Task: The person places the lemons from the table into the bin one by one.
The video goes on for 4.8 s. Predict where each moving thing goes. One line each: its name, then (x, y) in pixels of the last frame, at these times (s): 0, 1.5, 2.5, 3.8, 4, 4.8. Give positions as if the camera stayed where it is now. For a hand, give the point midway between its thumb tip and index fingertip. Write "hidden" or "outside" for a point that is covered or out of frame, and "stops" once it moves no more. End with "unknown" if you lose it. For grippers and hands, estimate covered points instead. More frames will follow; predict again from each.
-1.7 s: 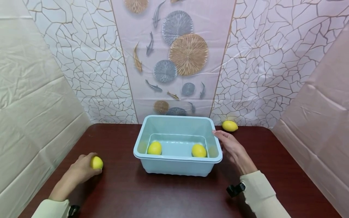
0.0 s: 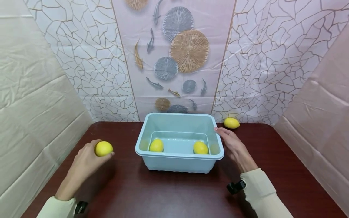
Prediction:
yellow lemon: (104, 149) (124, 133) (142, 123) (165, 138) (167, 140) (170, 148)
left hand: (112, 146) (131, 131) (148, 124) (173, 139) (173, 142) (176, 148)

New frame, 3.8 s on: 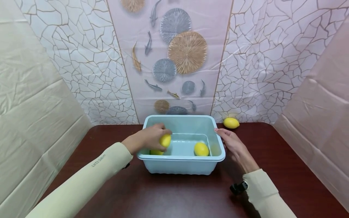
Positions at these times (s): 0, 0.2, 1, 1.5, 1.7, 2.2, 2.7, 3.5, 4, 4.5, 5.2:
yellow lemon: (165, 140) (167, 143) (170, 150) stops
left hand: (173, 141) (174, 144) (177, 150) (177, 149) (177, 148) (161, 125) (150, 125) (147, 127) (147, 129) stops
right hand: (217, 130) (216, 130) (216, 130) (216, 130) (215, 130) (215, 130) (216, 131) (216, 131) (216, 131) (225, 130) (232, 123)

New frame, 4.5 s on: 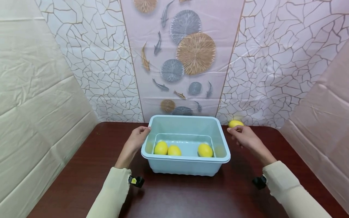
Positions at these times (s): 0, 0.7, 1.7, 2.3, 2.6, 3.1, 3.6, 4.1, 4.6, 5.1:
yellow lemon: (236, 125) (236, 125) (233, 126) (229, 127) (229, 129) (232, 124) (233, 121) (232, 119) (227, 118) (220, 120)
right hand: (231, 131) (238, 125) (237, 125) (233, 127) (232, 128) (233, 125) (234, 121) (232, 118) (227, 118) (220, 120)

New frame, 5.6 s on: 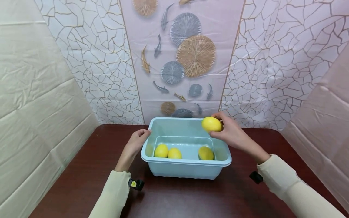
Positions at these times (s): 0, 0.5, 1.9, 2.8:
yellow lemon: (212, 125) (203, 129) (194, 148) (193, 154)
right hand: (214, 125) (204, 128) (196, 148) (193, 155)

